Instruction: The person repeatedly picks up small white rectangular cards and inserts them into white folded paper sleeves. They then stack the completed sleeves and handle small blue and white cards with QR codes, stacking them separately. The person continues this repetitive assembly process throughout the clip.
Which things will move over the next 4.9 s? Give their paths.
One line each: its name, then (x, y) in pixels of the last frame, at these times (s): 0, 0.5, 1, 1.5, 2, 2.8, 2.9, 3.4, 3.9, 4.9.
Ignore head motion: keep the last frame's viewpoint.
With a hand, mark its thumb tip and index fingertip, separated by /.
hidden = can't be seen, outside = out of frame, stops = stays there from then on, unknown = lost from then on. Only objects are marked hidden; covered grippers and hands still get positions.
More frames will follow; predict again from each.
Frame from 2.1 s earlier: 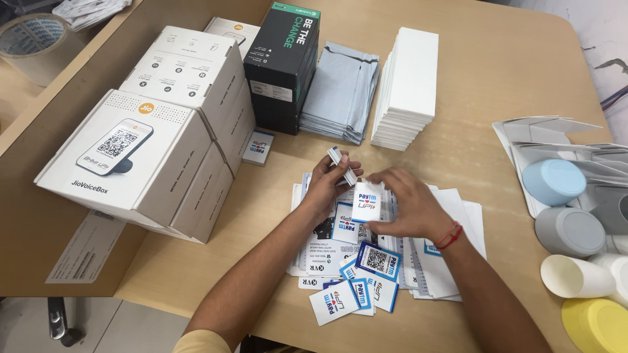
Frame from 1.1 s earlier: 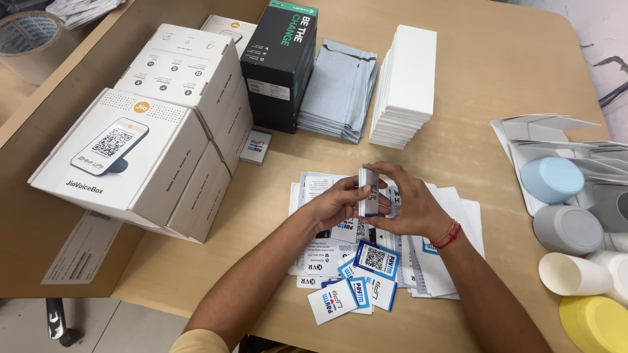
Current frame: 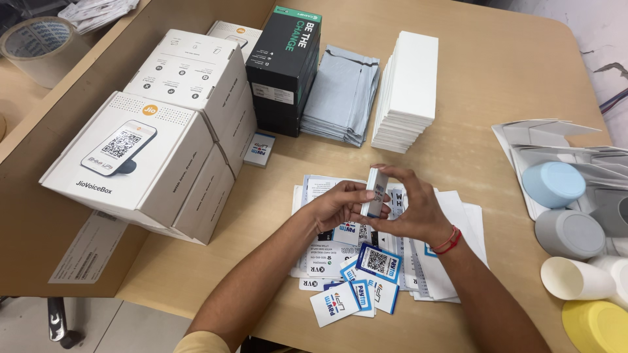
stack of Paytm cards: (375, 193) (375, 189) (365, 203) (366, 202) (374, 191) (369, 180) (369, 180) (371, 180) (309, 151) (256, 147)
left hand: (371, 194)/(385, 197) (371, 199)/(384, 198) (362, 180)/(380, 186) (361, 179)/(379, 186) (369, 180)/(373, 187) (369, 187)/(374, 189) (368, 186)/(374, 188) (368, 185)/(374, 189) (360, 204)/(357, 191) (362, 209)/(353, 190)
right hand: (365, 220)/(384, 171) (371, 218)/(387, 164) (369, 233)/(373, 177) (372, 232)/(373, 176) (378, 218)/(389, 166) (380, 195)/(392, 163) (387, 182)/(382, 179) (386, 183)/(382, 186) (321, 153)/(319, 159) (254, 145)/(260, 155)

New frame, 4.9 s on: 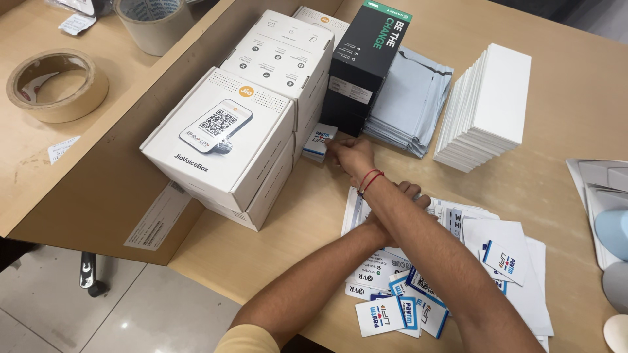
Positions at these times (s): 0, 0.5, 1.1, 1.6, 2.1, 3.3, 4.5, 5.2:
bunch of blue and white Paytm QR cards: (421, 284) (421, 284) (421, 284) (418, 279) (436, 235) (433, 217) (436, 223) (435, 224)
pair of white and blue Paytm cards: (500, 263) (500, 263) (500, 263) (500, 263) (500, 263) (516, 271) (513, 271) (512, 260)
left hand: (429, 226)/(421, 205) (433, 223)/(422, 205) (423, 225)/(425, 206) (436, 213)/(439, 202) (454, 213)/(448, 208) (459, 213)/(460, 209) (459, 218)/(468, 211) (460, 224)/(468, 219)
right hand: (327, 140)/(330, 151) (334, 140)/(330, 151) (399, 157)/(397, 159) (446, 299)/(447, 262) (456, 247)/(463, 232) (502, 278)/(507, 247) (499, 282)/(510, 246) (502, 265)/(508, 238)

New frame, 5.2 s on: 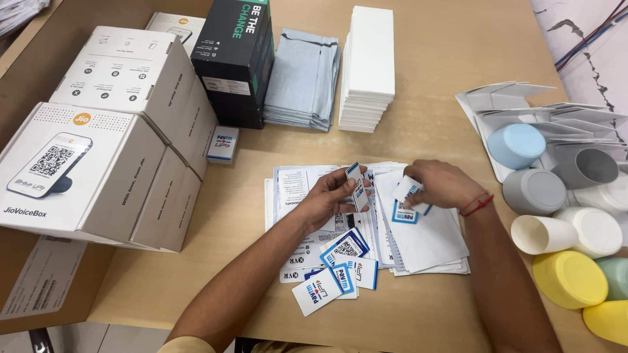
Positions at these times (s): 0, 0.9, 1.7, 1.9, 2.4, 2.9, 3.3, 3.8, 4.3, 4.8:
bunch of blue and white Paytm QR cards: (357, 186) (351, 187) (357, 189) (337, 167) (318, 158) (324, 160) (342, 178) (321, 156) (321, 157) (343, 180)
pair of white and blue Paytm cards: (409, 197) (363, 185) hidden hidden hidden hidden hidden hidden hidden hidden
white Paytm UPI card: (324, 216) (324, 216) (324, 216) (324, 216) (323, 211) (347, 182) (344, 180) hidden hidden hidden
blue Paytm QR card: hidden hidden hidden hidden hidden (321, 215) (321, 215) (320, 210) (331, 201) (345, 181)
left hand: (355, 180)/(366, 172) (349, 180)/(362, 180) (351, 178)/(367, 175) (332, 158)/(341, 152) (313, 147)/(311, 142) (318, 149)/(336, 150) (334, 162)/(354, 170) (320, 150)/(309, 131) (316, 147)/(321, 137) (334, 162)/(356, 170)
right hand: (407, 204)/(408, 178) (356, 181)/(369, 166) (360, 220)/(352, 158) (346, 209)/(363, 155) (331, 233)/(333, 202) (355, 207)/(360, 169) (353, 203)/(352, 171) (330, 234)/(330, 202) (343, 223)/(345, 189) (356, 202)/(359, 171)

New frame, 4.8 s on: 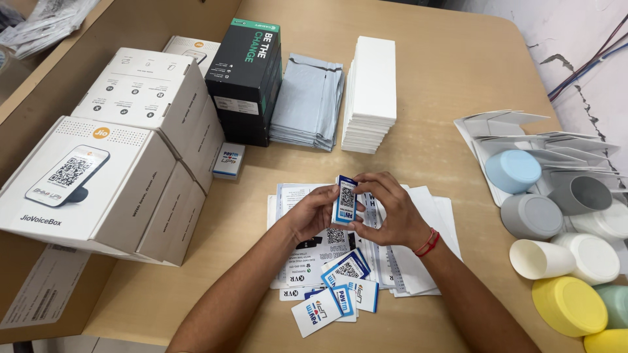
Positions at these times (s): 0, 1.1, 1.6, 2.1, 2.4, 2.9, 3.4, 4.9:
bunch of blue and white Paytm QR cards: (344, 200) (328, 184) (341, 196) (345, 195) (346, 202) (350, 210) (347, 203) (359, 222)
white Paytm UPI card: (316, 312) (319, 271) (370, 172) hidden hidden hidden hidden hidden
blue Paytm QR card: (341, 300) (336, 266) (365, 201) hidden hidden hidden hidden hidden
white Paytm UPI card: hidden hidden (339, 275) (339, 275) (339, 275) (339, 275) (339, 275) (364, 219)
left hand: (336, 183)/(356, 191) (317, 170)/(335, 174) (335, 185)/(349, 183) (335, 185)/(344, 184) (339, 188)/(351, 190) (350, 201)/(361, 203) (345, 197)/(353, 191) (354, 217)/(370, 216)
right hand: (356, 223)/(359, 192) (333, 280)/(329, 262) (375, 181)/(368, 181) (346, 216)/(350, 181) (351, 242)/(348, 178) (354, 240)/(346, 186) (351, 239)/(363, 177) (368, 203)/(366, 196)

